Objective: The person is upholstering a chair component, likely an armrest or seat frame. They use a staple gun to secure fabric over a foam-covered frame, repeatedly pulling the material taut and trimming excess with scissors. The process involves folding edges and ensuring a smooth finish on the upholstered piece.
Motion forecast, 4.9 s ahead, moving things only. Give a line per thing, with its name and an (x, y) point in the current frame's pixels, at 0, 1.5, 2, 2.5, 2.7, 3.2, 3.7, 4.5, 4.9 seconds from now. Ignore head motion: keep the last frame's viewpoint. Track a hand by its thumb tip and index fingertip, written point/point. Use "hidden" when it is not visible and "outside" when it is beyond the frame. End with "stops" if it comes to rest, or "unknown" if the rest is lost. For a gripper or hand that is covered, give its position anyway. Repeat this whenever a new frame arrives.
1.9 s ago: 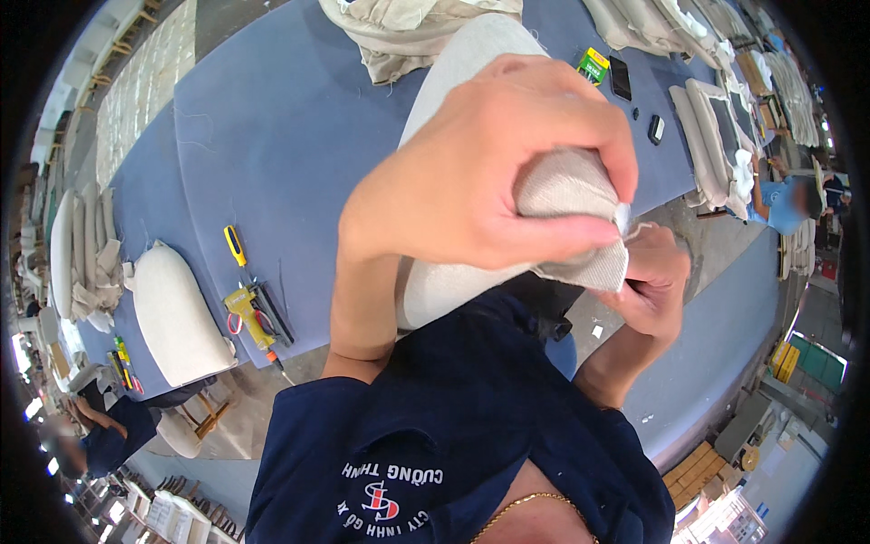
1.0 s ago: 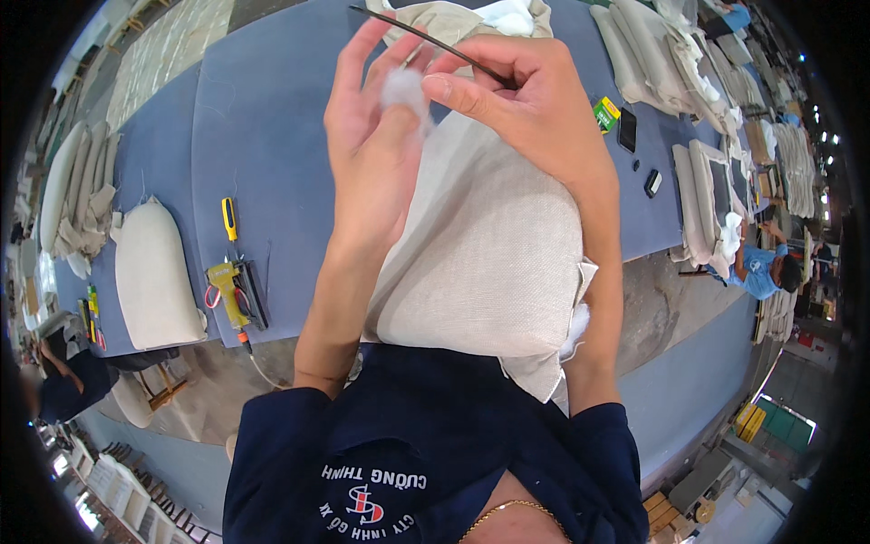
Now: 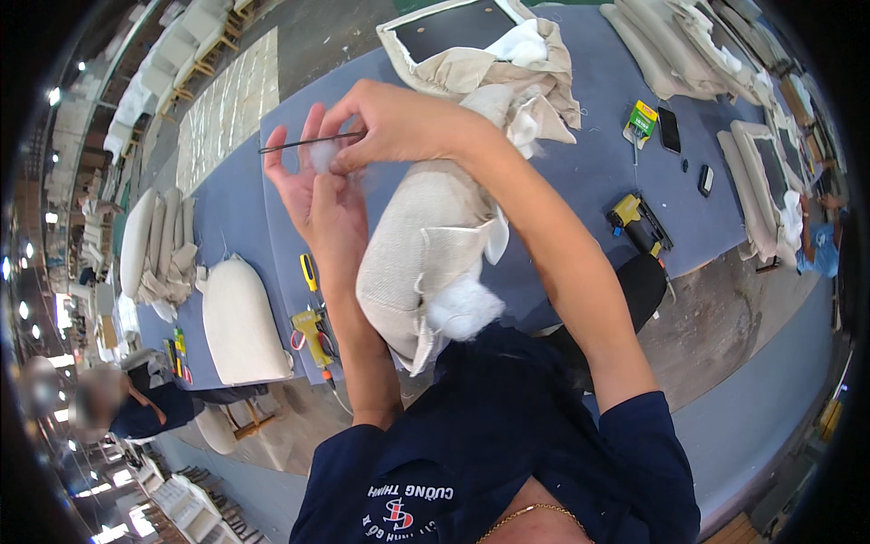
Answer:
beige upholstered chair cushion: (435, 238) (479, 191) (469, 192) (462, 182) (463, 181) (466, 182) (478, 183) (473, 256) (481, 259)
thin dark metal rod: (315, 140) (498, 227) (490, 245) (437, 232) (449, 239) (450, 233) (446, 236) hidden hidden
small wad of white stuffing: (328, 155) (443, 238) (428, 244) hidden hidden hidden hidden hidden hidden
left hand: (341, 174)/(286, 127) (422, 251)/(419, 250) (405, 246)/(400, 251) (384, 234)/(387, 220) (386, 239)/(393, 222) (395, 230)/(385, 237) (402, 250)/(409, 249) (457, 366)/(438, 267) (491, 390)/(487, 299)
right hand: (338, 167)/(333, 152) (428, 237)/(429, 226) (436, 257)/(424, 240) (470, 253)/(473, 246) (479, 254)/(492, 260) (467, 247)/(482, 252) (451, 249)/(465, 248) (506, 316)/(528, 305) (522, 353)/(548, 333)

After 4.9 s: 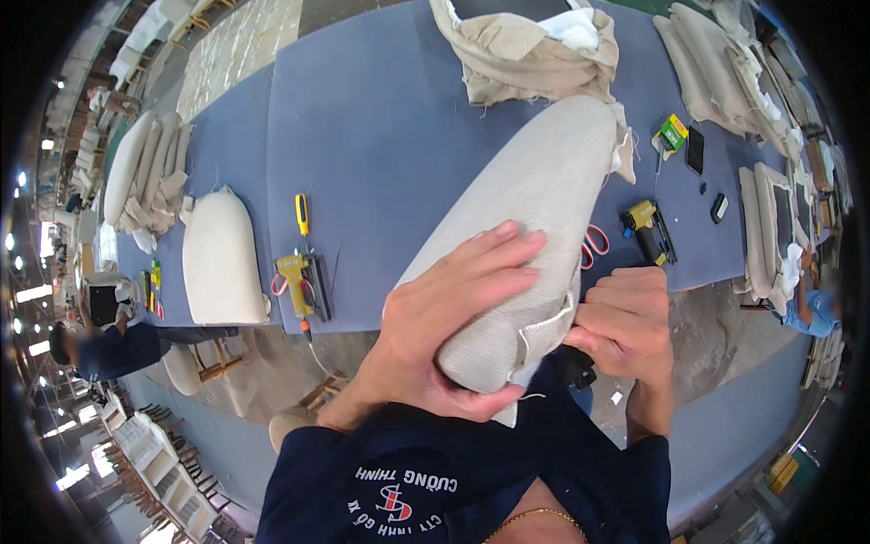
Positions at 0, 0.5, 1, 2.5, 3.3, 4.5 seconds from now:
beige upholstered chair cushion: (517, 231) (527, 246) (528, 256) (530, 267) (545, 266) (516, 242)
left hand: (512, 378)/(537, 278) (544, 404)/(578, 293) (560, 424)/(587, 325) (558, 422)/(613, 343) (587, 406)/(625, 335) (543, 361)/(529, 303)
right hand: (547, 341)/(578, 324) (585, 381)/(609, 362) (590, 394)/(599, 375) (595, 403)/(634, 389) (608, 392)/(638, 378) (568, 340)/(582, 318)

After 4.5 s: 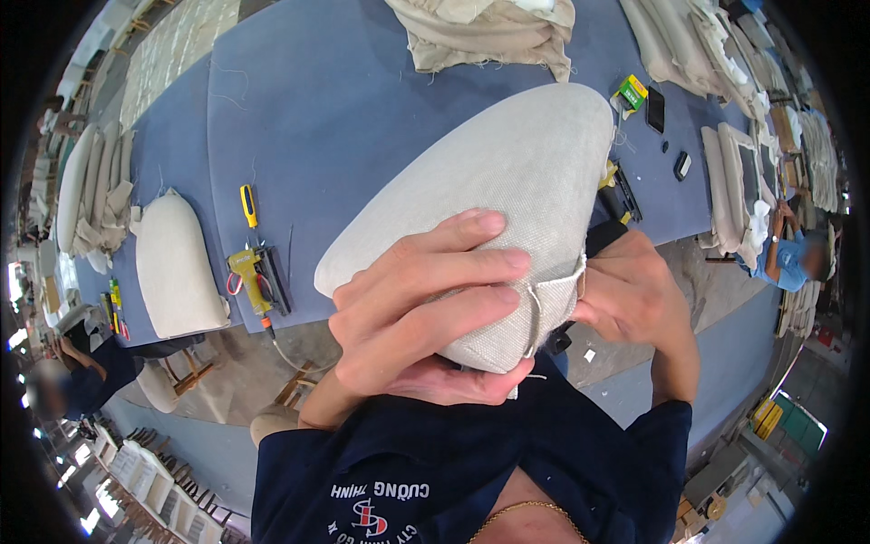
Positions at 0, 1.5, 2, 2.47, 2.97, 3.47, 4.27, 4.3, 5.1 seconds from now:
beige upholstered chair cushion: (483, 211) (544, 110) (447, 100) (367, 141) (432, 227) (443, 161) (474, 126) (487, 126) (449, 148)
left hand: (525, 343)/(505, 282) (519, 200)/(512, 97) (484, 71)/(460, 42) (355, 15)/outside (452, 255)/(393, 203) (458, 219)/(384, 172) (421, 253)/(413, 207) (426, 256)/(422, 214) (403, 254)/(392, 206)
right hand: (547, 314)/(560, 290) (566, 198)/(559, 217) (558, 196)/(553, 205) (565, 176)/(574, 162) (571, 177)/(510, 120) (456, 164)/(437, 117) (491, 212)/(460, 224) (492, 207)/(461, 216) (412, 220)/(398, 208)

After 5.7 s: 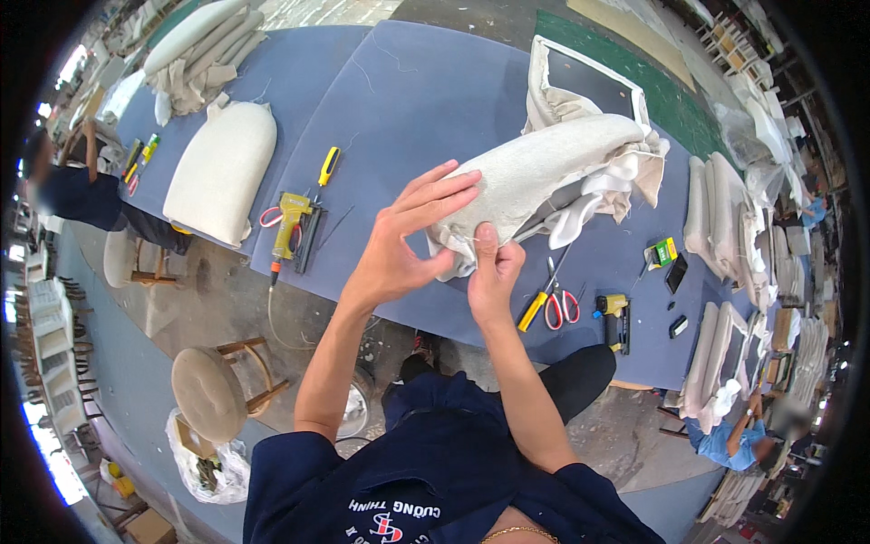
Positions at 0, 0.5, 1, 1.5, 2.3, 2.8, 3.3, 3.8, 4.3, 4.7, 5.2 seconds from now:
beige upholstered chair cushion: (537, 184) (563, 201) (563, 196) (597, 201) (585, 200) (584, 212) (579, 211) (583, 218) (581, 247) (571, 220) (541, 177)
yellow and black pneumatic staple gun: (614, 321) (614, 321) (608, 315) (653, 328) (599, 322) (578, 335) (556, 326) (563, 331) (616, 317) (626, 292) (584, 198)
left hand: (458, 248)/(479, 190) (471, 240)/(484, 180) (460, 225)/(473, 161) (503, 231)/(526, 175) (499, 234)/(521, 177) (503, 244)/(532, 191) (490, 255)/(537, 200) (504, 268)/(521, 194) (475, 294)/(511, 210) (637, 170)/(624, 172) (579, 125)/(576, 102)
right hand: (487, 226)/(470, 255) (470, 266)/(461, 269) (589, 325)/(608, 318) (640, 324)/(646, 316) (563, 323)/(561, 308) (543, 333)/(547, 317) (518, 334)/(527, 309) (524, 337)/(537, 309) (583, 310)/(590, 301) (592, 279)/(598, 275) (553, 198)/(570, 191)

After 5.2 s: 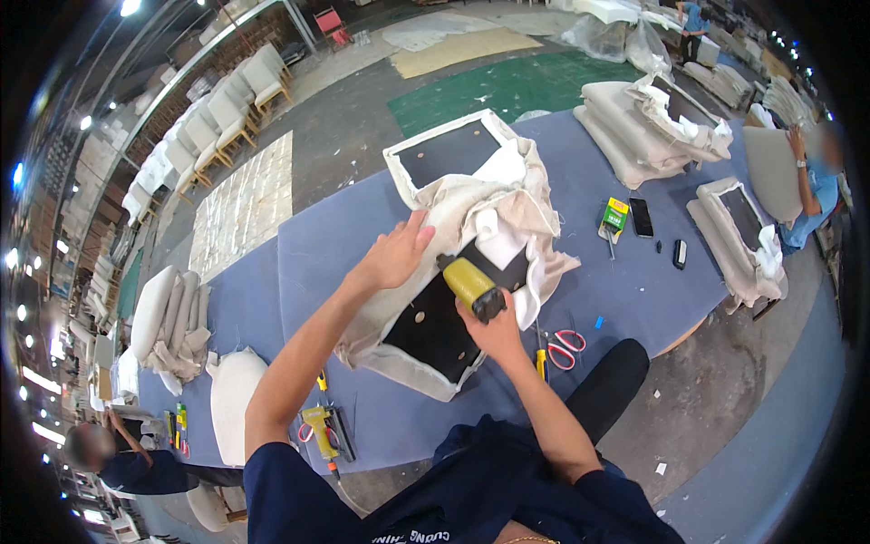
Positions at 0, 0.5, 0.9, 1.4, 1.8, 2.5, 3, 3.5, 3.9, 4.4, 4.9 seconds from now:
yellow and black pneumatic staple gun: (472, 290) (494, 250) (487, 258) (484, 281) (470, 314) (465, 295) (483, 325) (460, 329) (458, 334) (473, 350) (458, 353)
left hand: (431, 232)/(422, 210) (436, 237)/(434, 200) (436, 242)/(437, 202) (436, 269)/(450, 213) (410, 238)/(415, 249) (408, 281)/(419, 233) (412, 286)/(421, 245) (397, 295)/(385, 264) (395, 312)/(402, 261) (384, 311)/(395, 273) (379, 331)/(381, 287)
right hand: (460, 302)/(469, 283) (473, 256)/(475, 246) (468, 274)/(474, 261) (464, 297)/(473, 277) (453, 329)/(458, 311) (445, 311)/(454, 291) (457, 343)/(462, 324) (435, 345)/(443, 327) (431, 349)/(437, 330) (438, 371)/(444, 351) (424, 374)/(429, 356)

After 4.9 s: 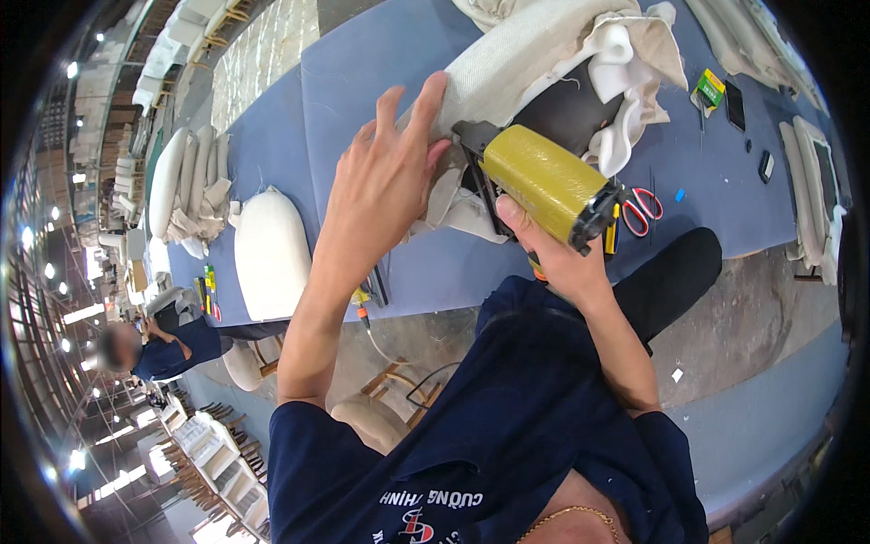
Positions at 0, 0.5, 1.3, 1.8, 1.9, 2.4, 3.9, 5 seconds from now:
beige upholstered chair cushion: (537, 109) (538, 113) (525, 113) (517, 106) (524, 108) (587, 138) (573, 123) (519, 127)
yellow and black pneumatic staple gun: (544, 186) (517, 226) (492, 230) (487, 235) (527, 233) (720, 203) (714, 213) (714, 213)
red and white handled scissors: (638, 207) (638, 207) (638, 207) (638, 207) (638, 207) (638, 207) (656, 205) (586, 236)
left hand: (429, 143)/(435, 79) (429, 177)/(456, 85) (407, 141)/(427, 103) (405, 139)/(431, 95) (419, 152)/(439, 98) (536, 245)/(553, 199) (521, 113)/(539, 45) (461, 131)/(423, 182)
right hand: (494, 211)/(501, 185) (481, 250)/(485, 224) (466, 254)/(472, 230) (474, 262)/(480, 232) (513, 264)/(519, 233) (714, 221)/(721, 205) (647, 215)/(655, 200) (587, 268)/(559, 246)

